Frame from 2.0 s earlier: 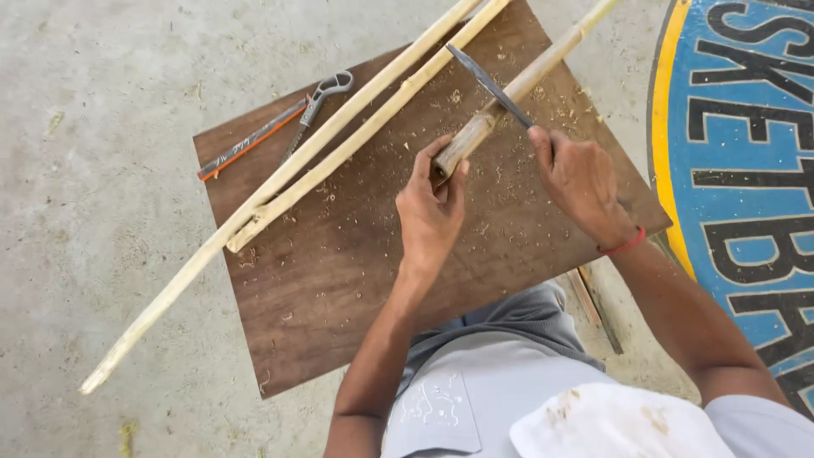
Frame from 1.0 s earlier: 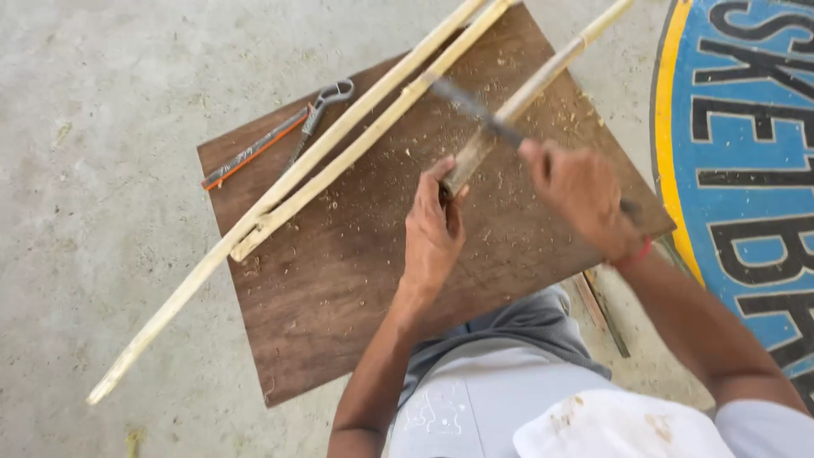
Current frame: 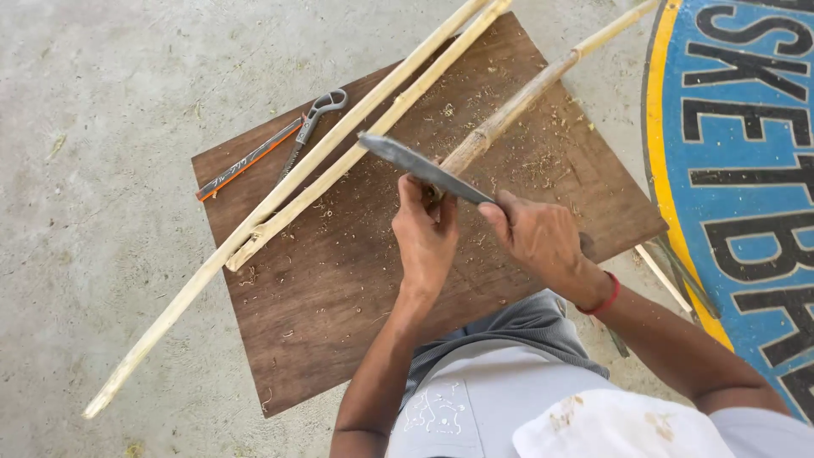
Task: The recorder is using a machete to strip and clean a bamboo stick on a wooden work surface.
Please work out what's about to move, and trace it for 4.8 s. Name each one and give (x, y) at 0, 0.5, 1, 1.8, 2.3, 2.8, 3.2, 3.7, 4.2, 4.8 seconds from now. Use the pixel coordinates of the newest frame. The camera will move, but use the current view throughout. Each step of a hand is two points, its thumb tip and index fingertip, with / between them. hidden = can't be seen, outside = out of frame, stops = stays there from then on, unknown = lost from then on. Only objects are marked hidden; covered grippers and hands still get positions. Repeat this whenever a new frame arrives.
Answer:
machete with dark handle: (468, 192) (517, 135) (507, 148) (486, 198) (545, 132) (509, 159) (520, 153) (526, 150) (483, 193) (546, 137)
thick greenish bamboo stick: (534, 90) (540, 99) (533, 98) (535, 107) (537, 101) (545, 103) (537, 109) (545, 111) stops
left hand: (448, 190)/(427, 178) (460, 193)/(443, 177) (454, 193)/(434, 180) (456, 192)/(437, 175) (454, 194)/(433, 182) (455, 190)/(434, 183) (455, 189)/(432, 179) (458, 197)/(441, 185) (452, 188)/(435, 173) (443, 186)/(428, 172)
right hand: (485, 208)/(507, 216) (532, 150)/(553, 176) (524, 166)/(530, 186) (507, 213)/(525, 217) (557, 149)/(568, 179) (526, 177)/(540, 200) (538, 174)/(558, 200) (540, 167)/(561, 191) (504, 213)/(521, 223) (560, 158)/(573, 180)

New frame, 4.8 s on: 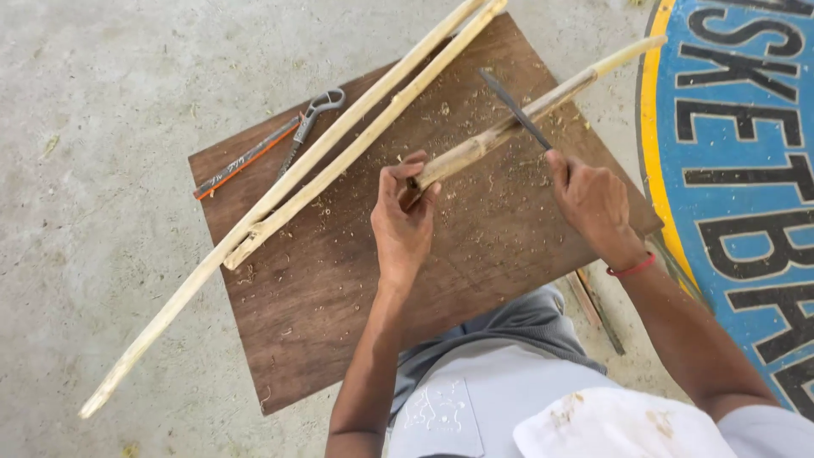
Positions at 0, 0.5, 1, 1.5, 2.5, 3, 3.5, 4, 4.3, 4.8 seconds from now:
machete with dark handle: (538, 136) (518, 152) (482, 196) (534, 138) (544, 135) (497, 180) (536, 109) (472, 162) (475, 155) (468, 162)
thick greenish bamboo stick: (538, 108) (548, 107) (542, 114) (552, 108) (552, 105) (547, 104) (547, 91) (541, 92) (538, 82) (517, 86)
left hand: (438, 185)/(422, 172) (444, 191)/(430, 182) (447, 193)/(423, 180) (453, 199)/(433, 188) (452, 196)/(427, 187) (440, 178)/(417, 179) (414, 166)/(409, 186) (410, 164)/(416, 198) stops
right hand: (553, 156)/(566, 177) (531, 172)/(550, 198) (498, 212)/(513, 218) (546, 154)/(563, 182) (554, 153)/(569, 183) (515, 199)/(525, 205) (544, 122)/(549, 144) (480, 190)/(496, 199) (480, 185)/(501, 190) (472, 192)/(495, 201)

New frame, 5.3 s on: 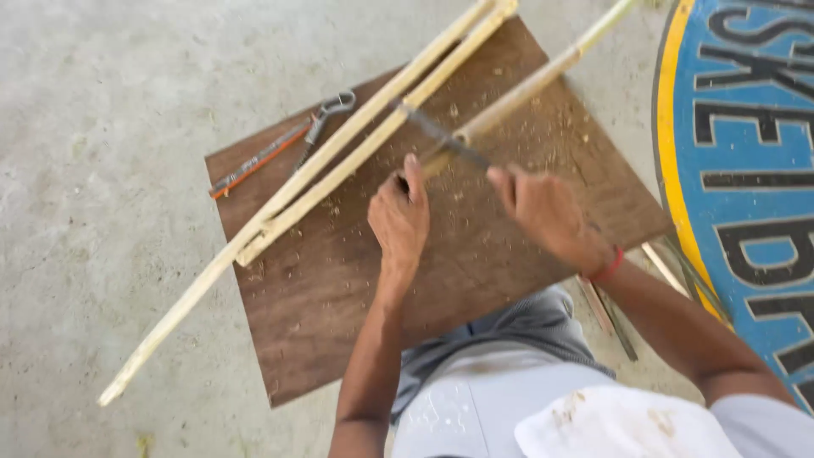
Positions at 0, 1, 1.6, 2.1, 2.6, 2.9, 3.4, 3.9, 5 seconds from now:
machete with dark handle: (478, 160) (550, 117) (623, 172) (722, 91) (547, 99) (538, 97) (565, 94) (550, 102) (559, 93)
thick greenish bamboo stick: (532, 87) (530, 125) (575, 129) outside (375, 134) (368, 169) (372, 171) (383, 190) (379, 210)
left hand: (415, 157)/(418, 193) (454, 230)/(473, 258) (577, 82)/(582, 102) outside (455, 79)/(444, 81) (448, 94)/(444, 99) (445, 91)/(444, 90) (374, 183)/(400, 204) (354, 198)/(380, 225)
right hand: (497, 177)/(515, 186) (506, 137)/(529, 145) (600, 190)/(586, 190) (711, 110)/(683, 139) (546, 105)/(558, 111) (547, 111)/(560, 113) (584, 108)/(585, 96) (554, 106)/(568, 128) (564, 97)/(582, 124)

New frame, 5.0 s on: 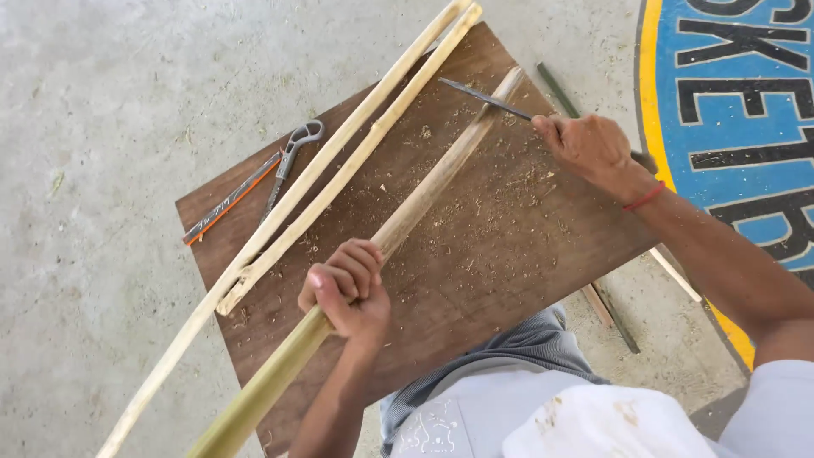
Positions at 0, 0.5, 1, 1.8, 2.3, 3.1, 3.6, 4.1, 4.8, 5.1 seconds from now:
machete with dark handle: (529, 118) (519, 135) (562, 110) (532, 119) (537, 128) (537, 122) (532, 137) (516, 155) (501, 150) (505, 151)
thick greenish bamboo stick: (348, 281) (349, 276) (374, 296) (354, 277) (346, 283) (371, 293) (358, 293) (357, 295) (354, 282) (353, 281)
left hand: (319, 276)/(352, 294) (307, 281)/(343, 297) (367, 307)/(386, 317) (321, 288)/(351, 297) (314, 281)/(342, 298) (370, 335)/(384, 331) (351, 337)/(365, 331) (346, 335)/(365, 328) (340, 309)/(362, 311) (341, 314)/(359, 313)
right hand: (534, 125)/(556, 146) (530, 146)/(559, 162) (557, 97)/(553, 116) (529, 127)/(537, 135) (531, 126)/(537, 142) (530, 120)/(534, 133) (528, 140)/(533, 148) (509, 149)/(519, 166) (519, 159)/(526, 151) (526, 162)/(526, 151)

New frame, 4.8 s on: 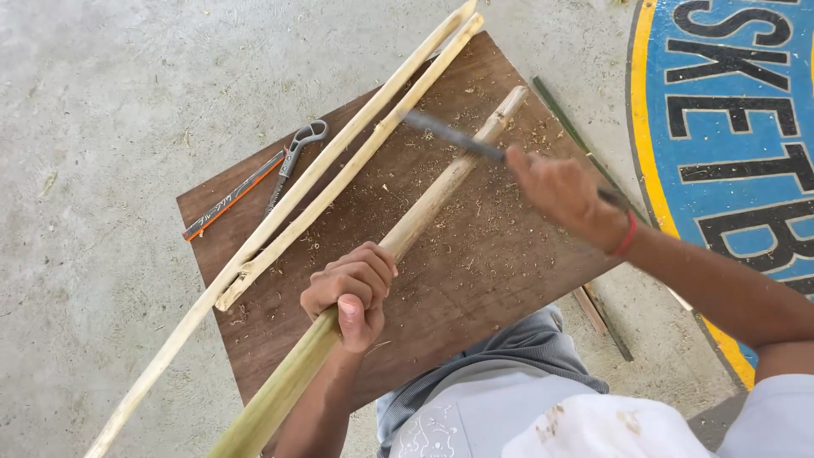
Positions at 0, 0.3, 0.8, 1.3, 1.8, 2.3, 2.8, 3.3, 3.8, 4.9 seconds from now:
machete with dark handle: (502, 156) (505, 158) (524, 139) (563, 101) (545, 123) (538, 127) (540, 136) (553, 135) (565, 144) (534, 139)
thick greenish bamboo stick: (364, 277) (363, 276) (378, 275) (358, 270) (355, 274) (358, 275) (359, 278) (351, 280) (356, 272) (347, 270)
left hand: (351, 302)/(369, 308) (352, 307)/(367, 309) (380, 314)/(386, 311) (337, 286)/(360, 301) (321, 276)/(351, 295) (324, 284)/(350, 301) (331, 289)/(353, 310) (337, 287)/(348, 304) (344, 275)/(357, 299) (325, 266)/(346, 285)
right hand: (520, 166)/(526, 159) (527, 169)/(526, 159) (546, 149)/(547, 145) (561, 96)/(561, 119) (533, 115)/(529, 127) (528, 122)/(534, 136) (533, 128)/(532, 133) (547, 133)/(549, 136) (555, 138)/(564, 155) (527, 140)/(524, 146)

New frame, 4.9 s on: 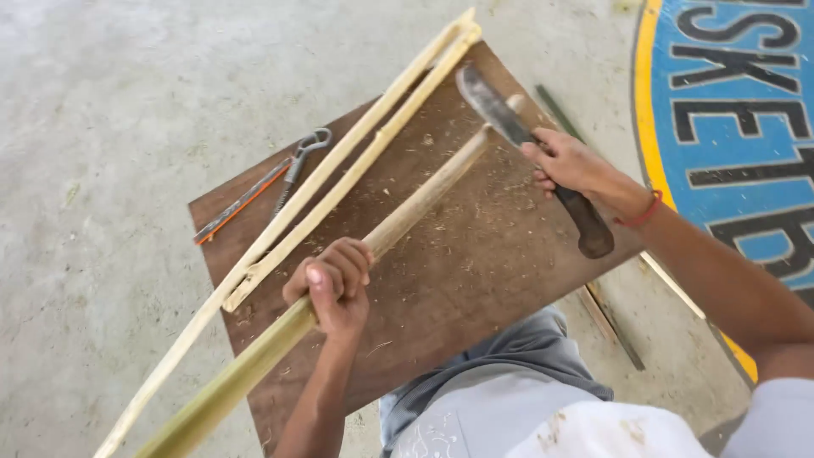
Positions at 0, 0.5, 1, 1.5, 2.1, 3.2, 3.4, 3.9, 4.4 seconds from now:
machete with dark handle: (529, 148) (473, 171) (477, 162) (563, 94) (526, 127) (544, 125) (503, 170) (541, 141) (581, 96)
thick greenish bamboo stick: (343, 277) (354, 278) (342, 268) (345, 258) (355, 267) (387, 274) (388, 272) (394, 274) (385, 276)
left hand: (321, 273)/(343, 292) (356, 250)/(380, 268) (376, 204)/(398, 224) (351, 247)/(369, 248) (350, 253)/(370, 278) (402, 284)/(406, 297) (400, 278)/(404, 291) (410, 283)/(410, 298) (402, 294)/(399, 304)
right hand: (523, 149)/(520, 154) (480, 179)/(496, 184) (484, 167)/(500, 172) (557, 94)/(576, 108) (521, 134)/(542, 146) (537, 126)/(559, 136) (506, 182)/(525, 189) (533, 143)/(556, 158) (572, 94)/(591, 110)

